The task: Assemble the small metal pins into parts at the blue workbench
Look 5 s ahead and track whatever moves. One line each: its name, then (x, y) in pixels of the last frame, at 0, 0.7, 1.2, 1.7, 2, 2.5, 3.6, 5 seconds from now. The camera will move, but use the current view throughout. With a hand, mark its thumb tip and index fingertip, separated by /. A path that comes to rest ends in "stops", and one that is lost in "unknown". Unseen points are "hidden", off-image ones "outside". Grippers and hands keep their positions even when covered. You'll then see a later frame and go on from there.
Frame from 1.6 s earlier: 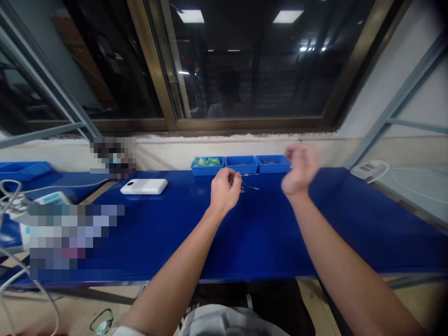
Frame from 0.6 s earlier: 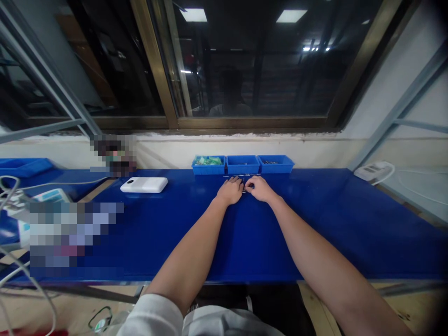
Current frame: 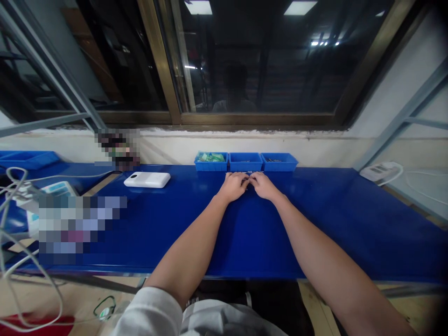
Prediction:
small metal pin: (258, 188) (258, 188) (258, 188) (254, 183) (250, 176) (250, 176) hidden hidden
small metal pin: (249, 178) (266, 163) hidden hidden hidden hidden hidden hidden
left hand: (248, 180)/(251, 180) (243, 178)/(241, 166) (246, 183)/(243, 178) (246, 181)/(244, 178) (249, 180)/(251, 182) (245, 179)/(246, 181) stops
right hand: (250, 179)/(249, 183) (264, 167)/(262, 167) (260, 177)/(261, 172) (253, 182)/(254, 185) (250, 176)/(252, 179) (253, 172)/(253, 175) (254, 179)/(253, 171) (249, 183)/(247, 185)

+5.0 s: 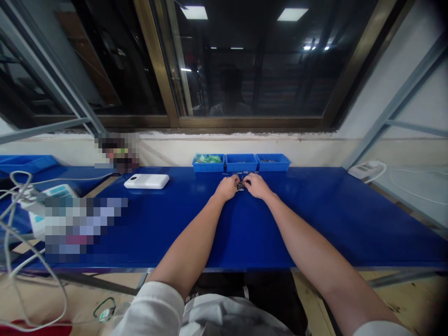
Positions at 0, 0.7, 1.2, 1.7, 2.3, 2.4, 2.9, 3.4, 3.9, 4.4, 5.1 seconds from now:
small metal pin: hidden (245, 175) (260, 165) (263, 162) hidden hidden hidden hidden hidden hidden hidden
left hand: (237, 181)/(239, 183) (238, 178)/(241, 180) (234, 174)/(235, 171) (236, 178)/(236, 175) (240, 181)/(238, 177) (240, 181)/(238, 177) (246, 184)/(240, 177) (247, 184)/(241, 179) (246, 183)/(241, 179) (248, 187)/(241, 177) (249, 187)/(240, 179)
right hand: (244, 182)/(242, 184) (245, 176)/(245, 175) (261, 167)/(261, 164) (262, 170)/(266, 161) unknown

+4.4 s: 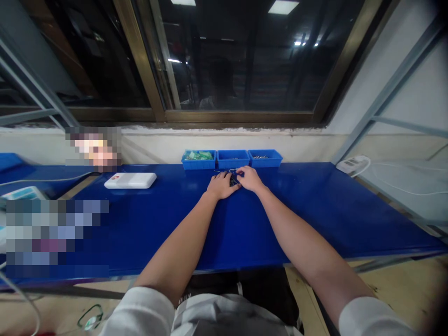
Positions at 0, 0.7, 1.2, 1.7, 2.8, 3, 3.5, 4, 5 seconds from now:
small metal pin: hidden hidden (237, 173) (249, 161) hidden hidden hidden hidden hidden
small metal pin: hidden hidden hidden hidden hidden hidden hidden (237, 173) (254, 158)
left hand: (240, 185)/(233, 175) (242, 185)/(232, 176) (234, 173)/(235, 176) (231, 172)/(231, 169) (236, 180)/(229, 173) (236, 181)/(229, 174) (237, 181)/(232, 175) (235, 175)/(237, 173) (222, 169)/(223, 164)
right hand: (239, 176)/(236, 173) (237, 180)/(237, 182) (238, 172)/(237, 173) (251, 162)/(249, 162) (237, 176)/(235, 169) (238, 176)/(236, 170) (241, 176)/(239, 175) (238, 173)/(236, 175) (256, 161)/(254, 158)

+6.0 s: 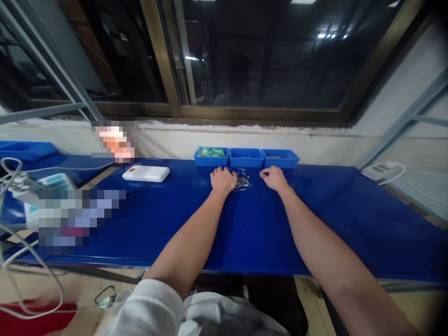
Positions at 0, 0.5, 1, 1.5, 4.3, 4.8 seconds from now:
small metal pin: hidden (253, 171) (249, 172) (270, 157) hidden hidden
left hand: (234, 172)/(228, 172) (246, 173)/(246, 166) (245, 172)/(248, 174) (238, 170)/(241, 167) unknown
right hand: (262, 174)/(259, 175) (253, 170)/(255, 174) (252, 167)/(252, 171) (288, 151)/(273, 158) unknown

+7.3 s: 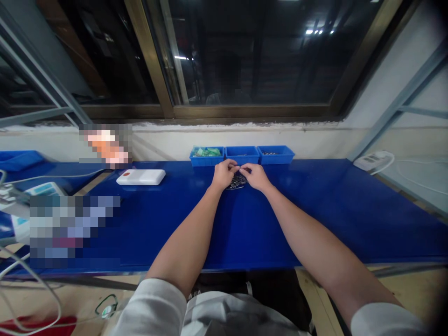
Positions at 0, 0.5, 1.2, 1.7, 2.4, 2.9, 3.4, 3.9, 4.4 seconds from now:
small metal pin: (239, 168) (241, 167) (243, 165) (265, 154) hidden hidden hidden hidden hidden
left hand: (238, 167)/(238, 165) (239, 170)/(238, 166) (238, 166)/(236, 163) (229, 167)/(230, 167) (233, 171)/(232, 170) (240, 173)/(238, 168) (241, 176)/(241, 175) (241, 173)/(238, 174) (240, 170)/(242, 171)
right hand: (241, 169)/(238, 169) (243, 169)/(241, 169) (250, 162)/(246, 166) (263, 158)/(267, 149) (258, 163)/(265, 149) (245, 169)/(244, 164) (244, 172)/(246, 171) (245, 170)/(246, 173) (243, 169)/(241, 171)

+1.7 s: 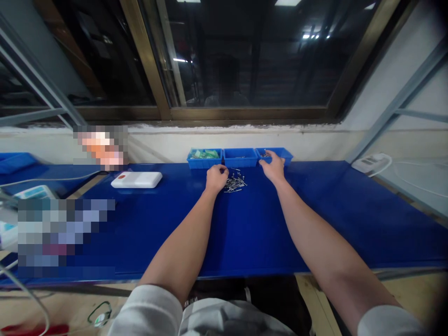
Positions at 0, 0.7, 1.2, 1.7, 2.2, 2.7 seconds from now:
left hand: (227, 170)/(228, 170) (231, 173)/(230, 172) (239, 176)/(236, 170) (239, 178)/(239, 177) (239, 176)/(237, 177) (238, 173)/(241, 174)
right hand: (261, 161)/(265, 151) (256, 166)/(263, 152) (243, 172)/(242, 166) (242, 175)/(245, 173) (243, 172)/(245, 176) (241, 172)/(239, 174)

